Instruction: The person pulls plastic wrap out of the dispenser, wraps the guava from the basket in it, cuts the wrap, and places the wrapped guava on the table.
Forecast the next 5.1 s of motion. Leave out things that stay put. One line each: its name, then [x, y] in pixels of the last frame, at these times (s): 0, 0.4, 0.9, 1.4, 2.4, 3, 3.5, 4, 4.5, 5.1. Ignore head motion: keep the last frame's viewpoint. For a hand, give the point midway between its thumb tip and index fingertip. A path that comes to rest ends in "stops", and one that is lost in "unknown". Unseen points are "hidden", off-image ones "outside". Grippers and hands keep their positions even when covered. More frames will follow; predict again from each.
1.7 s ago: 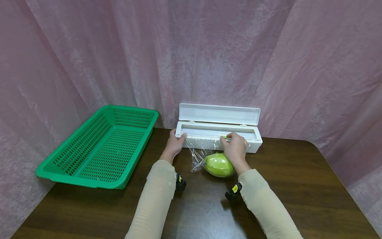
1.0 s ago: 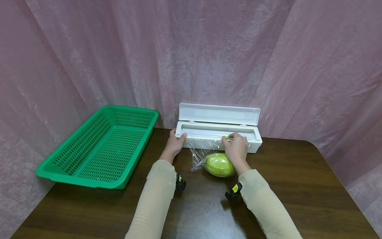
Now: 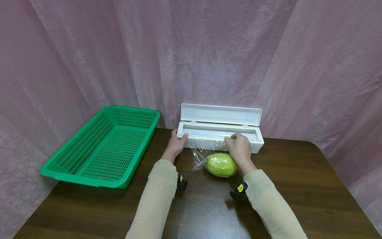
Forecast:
small green slide cutter: [229, 137] [230, 137] [231, 138] [233, 138] [235, 138] [236, 137] [237, 138] [238, 137] stops
right hand: [226, 137] [227, 137] [228, 137] [229, 137] [231, 137] [233, 137] [234, 137] [235, 137] stops

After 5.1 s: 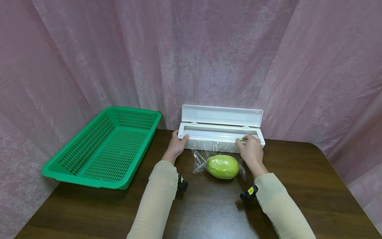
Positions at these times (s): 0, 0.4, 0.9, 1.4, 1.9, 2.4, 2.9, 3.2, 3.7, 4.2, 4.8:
small green slide cutter: [241, 139] [242, 139] [243, 139] [243, 139] [244, 139] [244, 139] [245, 140] [246, 139] [247, 139] stops
right hand: [238, 139] [239, 139] [240, 139] [240, 139] [241, 139] [241, 139] [242, 139] [243, 139] [244, 139] stops

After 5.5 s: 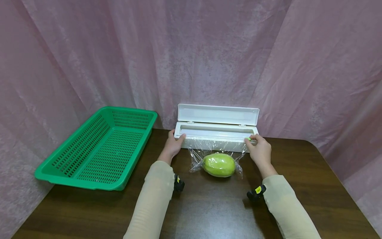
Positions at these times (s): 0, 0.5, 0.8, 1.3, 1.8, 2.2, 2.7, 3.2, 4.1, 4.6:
small green slide cutter: [249, 139] [250, 139] [250, 139] [252, 139] [253, 139] [254, 139] [256, 139] stops
right hand: [245, 138] [246, 138] [247, 138] [248, 138] [249, 137] [250, 137] [251, 137] [254, 138] [251, 145] [247, 142]

